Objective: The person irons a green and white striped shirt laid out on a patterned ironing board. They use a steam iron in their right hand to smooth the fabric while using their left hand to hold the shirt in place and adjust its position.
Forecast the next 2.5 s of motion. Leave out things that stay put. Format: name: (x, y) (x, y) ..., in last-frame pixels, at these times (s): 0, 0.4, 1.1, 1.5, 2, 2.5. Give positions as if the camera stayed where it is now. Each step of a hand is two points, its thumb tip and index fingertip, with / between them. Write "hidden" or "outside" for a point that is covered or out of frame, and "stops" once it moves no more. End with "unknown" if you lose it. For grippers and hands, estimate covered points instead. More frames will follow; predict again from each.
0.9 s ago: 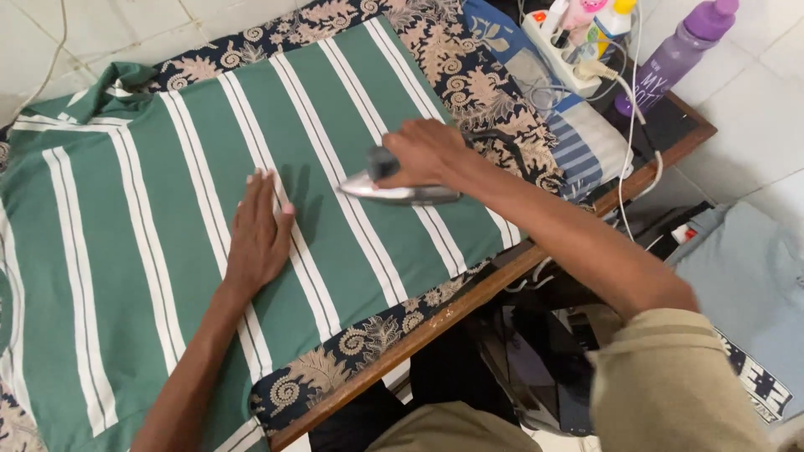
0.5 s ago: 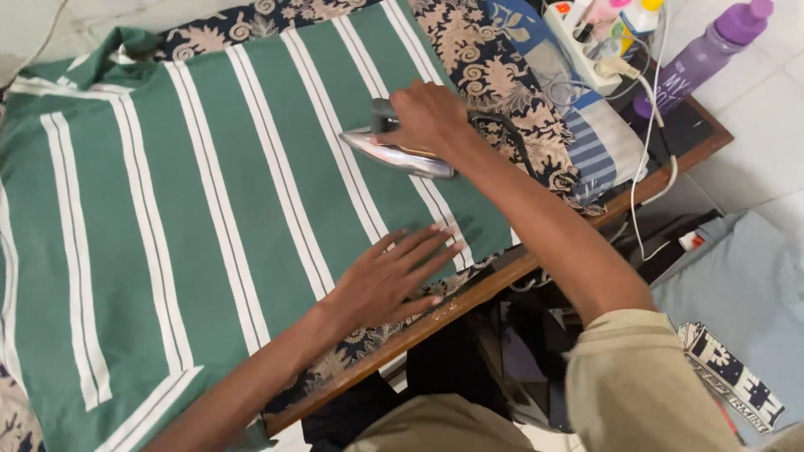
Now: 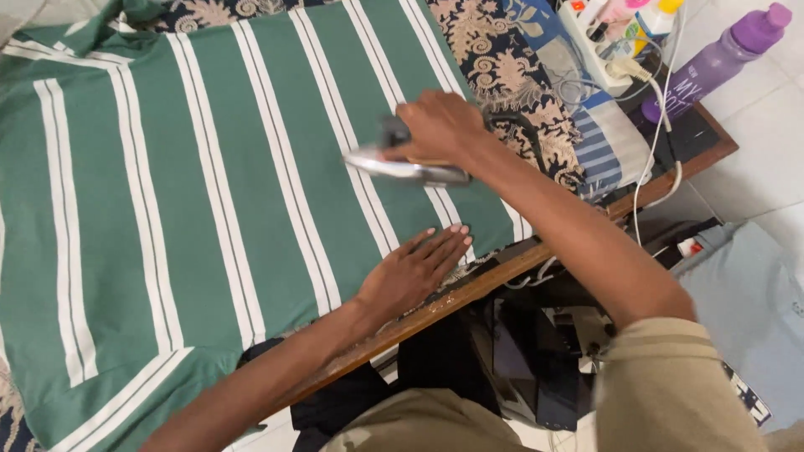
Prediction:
silver and grey steam iron: (404, 158) (404, 196) (414, 241) (403, 173) (412, 239) (468, 222)
left hand: (434, 273)/(469, 245) (452, 300)/(483, 267) (326, 196)/(328, 189) (307, 188)/(304, 154) (298, 186)/(299, 155) (297, 186)/(300, 158)
right hand: (385, 159)/(416, 130) (387, 203)/(403, 159) (404, 252)/(427, 218) (383, 184)/(416, 138) (402, 260)/(425, 221) (460, 218)/(495, 196)

